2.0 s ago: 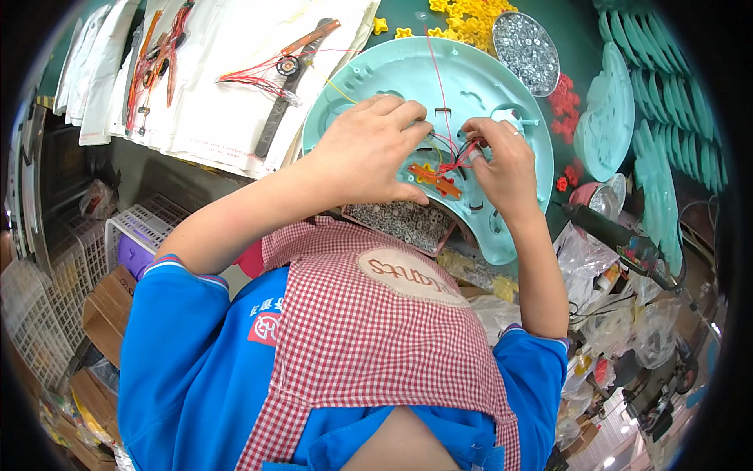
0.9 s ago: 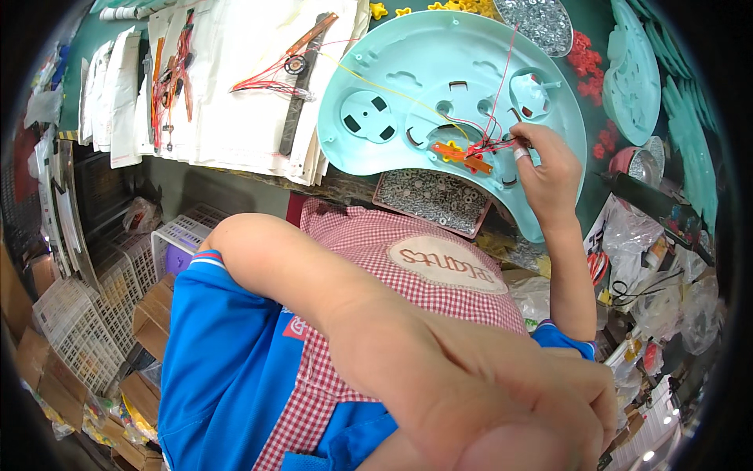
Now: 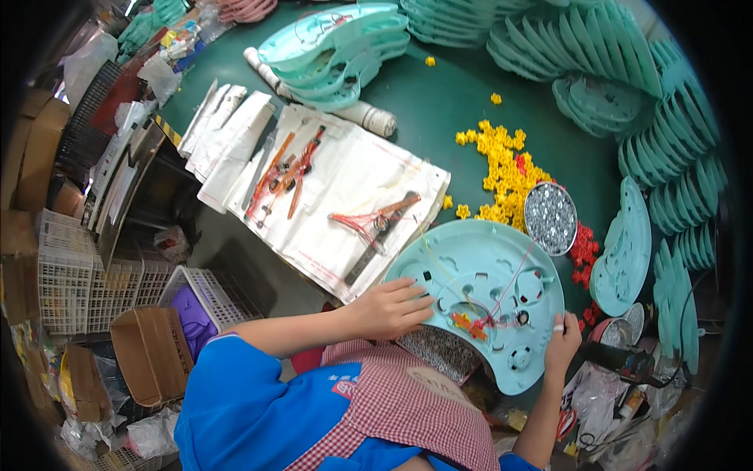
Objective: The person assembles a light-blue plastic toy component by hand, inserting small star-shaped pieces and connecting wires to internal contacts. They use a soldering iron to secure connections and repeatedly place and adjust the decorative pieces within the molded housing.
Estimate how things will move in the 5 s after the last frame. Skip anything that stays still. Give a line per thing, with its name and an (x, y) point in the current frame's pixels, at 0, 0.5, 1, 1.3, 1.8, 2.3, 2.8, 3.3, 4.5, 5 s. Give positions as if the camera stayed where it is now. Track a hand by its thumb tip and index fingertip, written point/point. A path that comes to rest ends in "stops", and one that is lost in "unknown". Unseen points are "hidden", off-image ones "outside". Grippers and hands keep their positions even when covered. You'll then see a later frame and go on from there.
light-blue plastic toy housing: (476, 292) outside (311, 12) stops
light-blue plastic toy housing: (624, 250) (624, 250) (624, 250) (630, 245) (629, 247) (495, 293) (489, 292) (488, 290) (481, 286) (481, 286)
yellow plastic star: hidden hidden hidden hidden hidden (491, 144) (479, 229) (455, 320) (469, 315) (469, 315)
red plastic star: hidden hidden hidden hidden hidden hidden (578, 277) (562, 282) (481, 325) (480, 323)
left hand: (419, 324)/(435, 310) (312, 26)/(305, 28) (374, 94)/(372, 95) (341, 79)/(341, 84) (457, 130)/(461, 131) (487, 155)/(489, 146) (448, 313)/(456, 315) (446, 313)/(455, 314) (433, 343)/(446, 338) (426, 345)/(433, 342)
right hand: (558, 315)/(558, 315) (578, 294)/(573, 291) (602, 276)/(600, 273) (608, 275)/(614, 269) (594, 277)/(608, 266) (508, 389)/(506, 376) (570, 285)/(571, 278) (550, 286)/(556, 276) (497, 325)/(483, 319) (505, 332)/(486, 320)

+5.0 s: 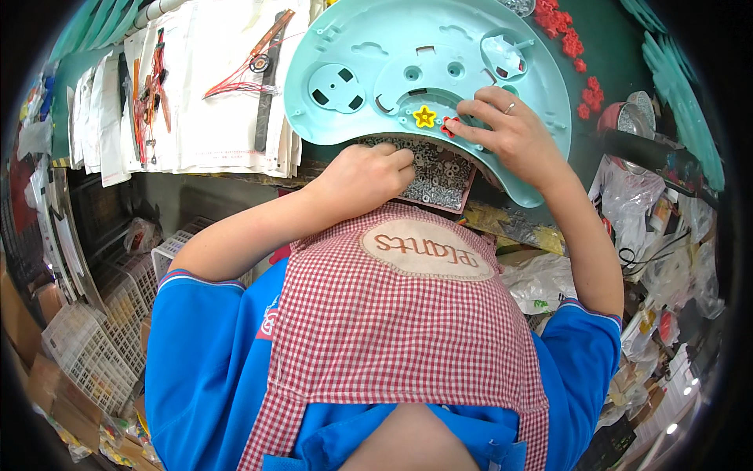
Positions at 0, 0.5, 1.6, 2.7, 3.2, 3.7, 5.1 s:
wired orange circuit board with speaker: (256, 61) (256, 61) (256, 61) (261, 48) (313, 26) (421, 58) (443, 156)
black electric screwdriver: (653, 159) (653, 159) (653, 159) (653, 159) (653, 159) (592, 209) (573, 212)
left hand: (393, 179)/(400, 172) (428, 139)/(430, 129) (420, 103)/(423, 100) (258, 40)/(255, 35) unknown
right hand: (487, 129)/(455, 120) (443, 195)/(438, 183) (467, 125)/(469, 118) (469, 128)/(470, 122) (654, 179)/(666, 182) (574, 237)/(588, 138) (593, 312)/(622, 137)

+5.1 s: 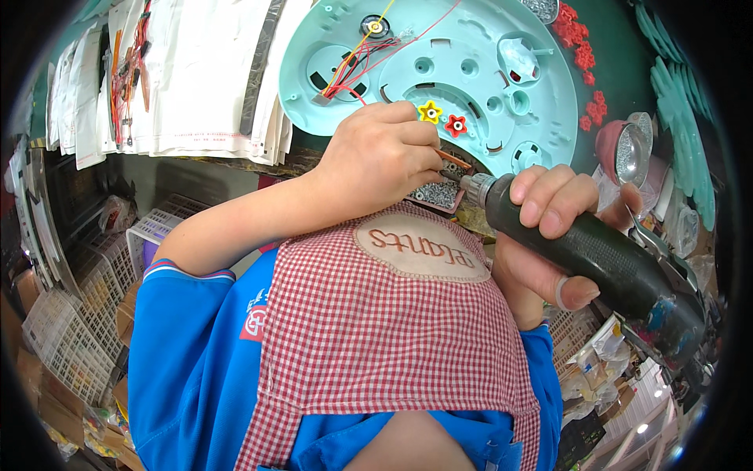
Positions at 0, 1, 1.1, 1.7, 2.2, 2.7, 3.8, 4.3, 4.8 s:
wired orange circuit board with speaker: (445, 157) (448, 123) (447, 123) (450, 125) (431, 116) (422, 112) (446, 119) (433, 117) (436, 112)
black electric screwdriver: (588, 253) (625, 227) (626, 231) (584, 181) (592, 157) (552, 132) (606, 171) (610, 189) (609, 178)
left hand: (427, 172)/(431, 165) (423, 115)/(421, 111) (424, 115)/(421, 111) (432, 121)/(427, 114) (412, 111)/(409, 100) (405, 108)/(404, 100) (431, 130)/(433, 110) (369, 49)/(380, 36) (391, 65)/(404, 40)
right hand: (586, 341)/(642, 184) (605, 251)/(613, 117) (616, 270)/(628, 124) (546, 182)/(570, 62) (596, 229)/(590, 45) (486, 179)/(497, 49) (634, 267)/(637, 80) (583, 188)/(588, 90) (582, 200)/(590, 76)

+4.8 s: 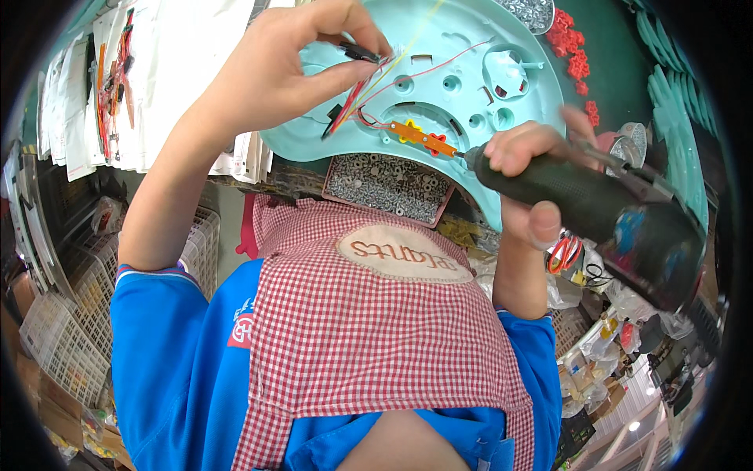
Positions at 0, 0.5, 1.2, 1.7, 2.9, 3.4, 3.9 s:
wired orange circuit board with speaker: (412, 134) (422, 139) (425, 139) (440, 59) stops
black electric screwdriver: (588, 212) (637, 231) (649, 72) (668, 118) (637, 249) (631, 241) (630, 243)
left hand: (366, 86)/(380, 60) (492, 120)/(501, 113) (509, 121)/(516, 105) (523, 30)/(524, 24) (479, 148)/(492, 139) (474, 135)/(495, 130) (471, 140)/(496, 124)
right hand: (556, 236)/(580, 97) (639, 263)/(668, 168) unknown

